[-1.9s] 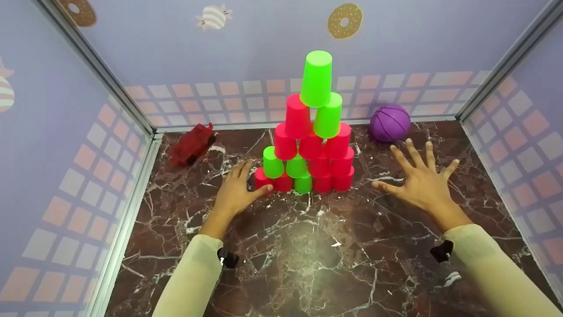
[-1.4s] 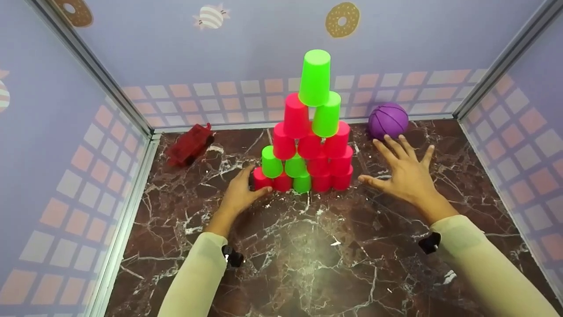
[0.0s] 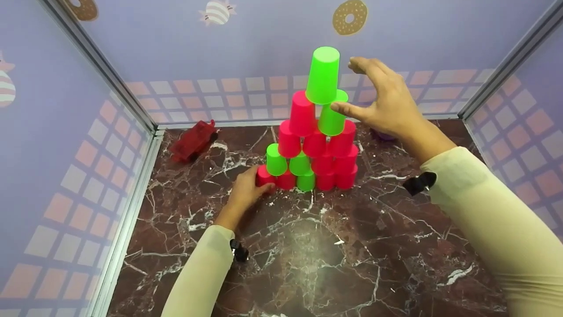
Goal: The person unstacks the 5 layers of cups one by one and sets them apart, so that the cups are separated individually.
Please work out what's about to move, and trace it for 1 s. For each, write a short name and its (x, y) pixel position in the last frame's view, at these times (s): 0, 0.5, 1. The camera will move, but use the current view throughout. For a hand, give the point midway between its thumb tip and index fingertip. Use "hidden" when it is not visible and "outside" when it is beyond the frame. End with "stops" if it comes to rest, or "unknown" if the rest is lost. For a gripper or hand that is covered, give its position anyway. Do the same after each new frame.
right hand: (338, 82) (321, 66) (316, 64)

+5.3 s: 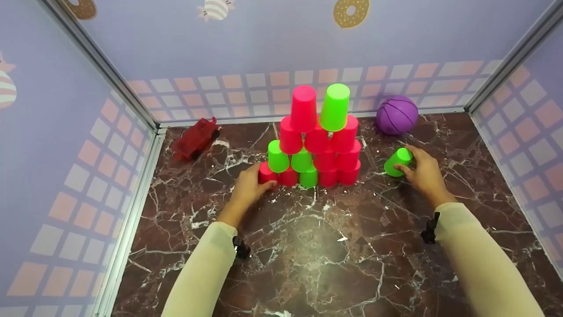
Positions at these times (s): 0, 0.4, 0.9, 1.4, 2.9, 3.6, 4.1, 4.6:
green plastic cup: (335, 107) (335, 107) (335, 107) (335, 107) (335, 108) (344, 100) (371, 94) (399, 105)
right hand: (398, 153) (396, 152) (386, 152) (387, 151) (332, 100) (340, 91) (367, 85) (395, 97)

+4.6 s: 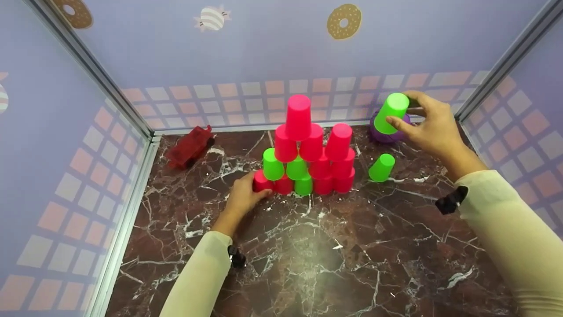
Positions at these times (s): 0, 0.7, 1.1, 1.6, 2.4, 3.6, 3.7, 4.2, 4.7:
green plastic cup: (391, 114) (418, 144) (421, 157) (409, 166) (402, 169) (397, 166) stops
right hand: (388, 106) (416, 135) (422, 149) (410, 159) (403, 162) (406, 158) (408, 155) (395, 130) (358, 114)

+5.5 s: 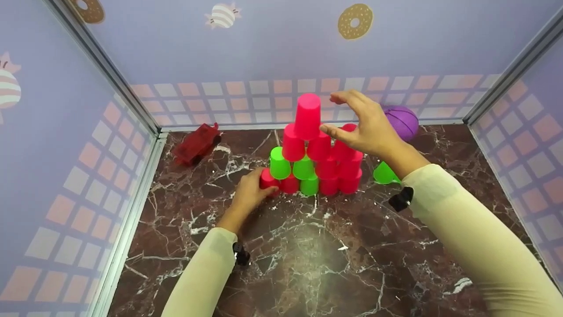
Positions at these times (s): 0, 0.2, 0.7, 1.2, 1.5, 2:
pink plastic cup: (307, 116) (307, 116) (308, 115) (312, 112) (322, 109) (348, 103)
right hand: (323, 110) (314, 111) (304, 113) (309, 110) (319, 106) (345, 100)

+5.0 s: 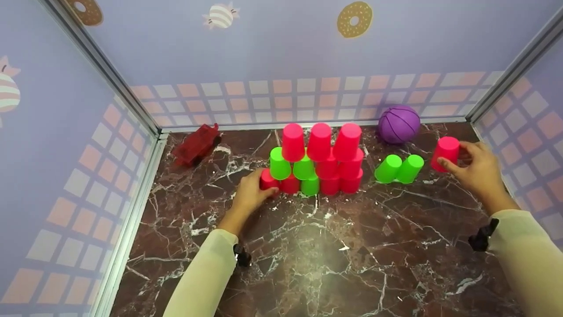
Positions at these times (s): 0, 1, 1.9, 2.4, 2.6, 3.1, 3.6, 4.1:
pink plastic cup: (445, 154) (430, 166) stops
right hand: (443, 150) (432, 165) (429, 168) (431, 167) (434, 162) (434, 138) (391, 126) (361, 133)

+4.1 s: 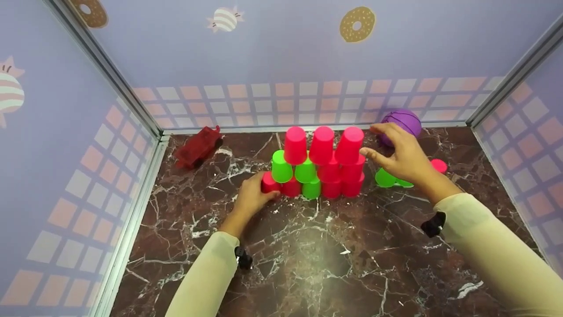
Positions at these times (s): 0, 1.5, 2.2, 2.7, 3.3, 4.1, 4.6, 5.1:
pink plastic cup: (349, 146) (351, 144) (372, 145) (386, 150) (396, 163) (398, 187) (395, 194) (393, 192)
right hand: (363, 137) (350, 138) (371, 139) (385, 145) (395, 157) (396, 182) (392, 187) (393, 186)

